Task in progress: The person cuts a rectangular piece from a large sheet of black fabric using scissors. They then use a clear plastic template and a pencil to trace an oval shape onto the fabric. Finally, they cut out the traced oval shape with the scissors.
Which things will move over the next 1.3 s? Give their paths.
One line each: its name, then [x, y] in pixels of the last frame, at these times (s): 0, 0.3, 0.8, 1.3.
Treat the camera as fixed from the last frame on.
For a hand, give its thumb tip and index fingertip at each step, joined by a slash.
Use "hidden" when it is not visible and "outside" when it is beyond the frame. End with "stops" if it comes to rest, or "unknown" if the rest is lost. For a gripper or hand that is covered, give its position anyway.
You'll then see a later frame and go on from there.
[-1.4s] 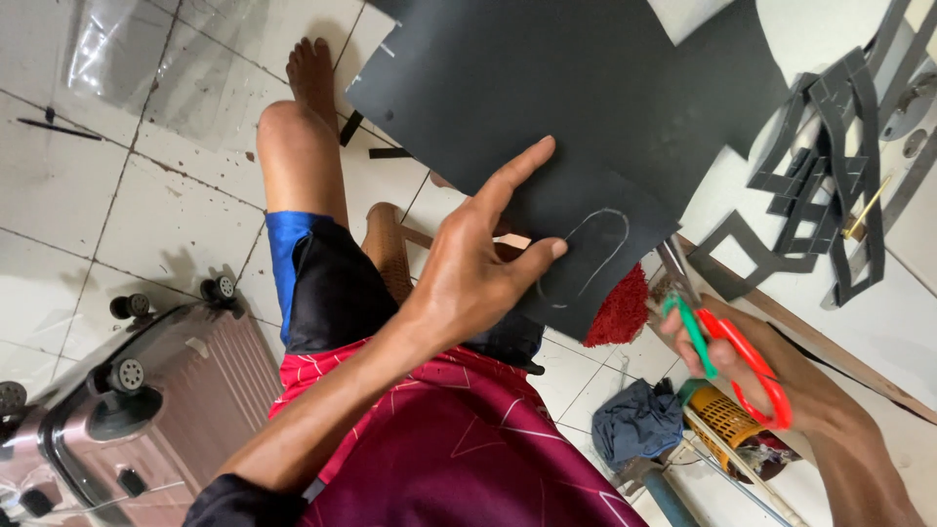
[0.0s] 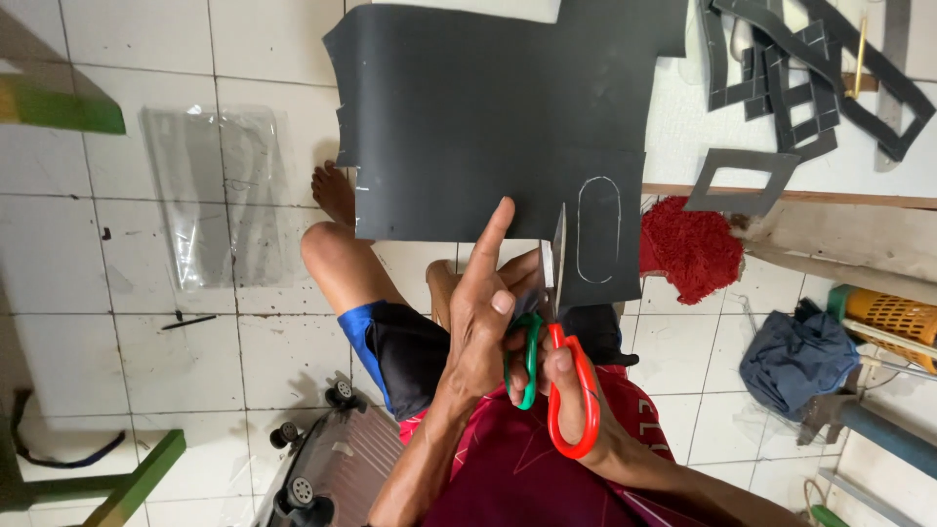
scissors with red and green handles: [552, 337] [566, 283] [564, 233] [562, 221]
large black fabric sheet: [498, 129] [521, 87] [530, 51] [526, 51]
left hand: [501, 291]/[506, 199] [527, 253]/[515, 162] [524, 235]/[513, 138] [526, 237]/[517, 144]
right hand: [565, 350]/[510, 362] [579, 296]/[522, 323] [578, 228]/[516, 254] [577, 214]/[514, 249]

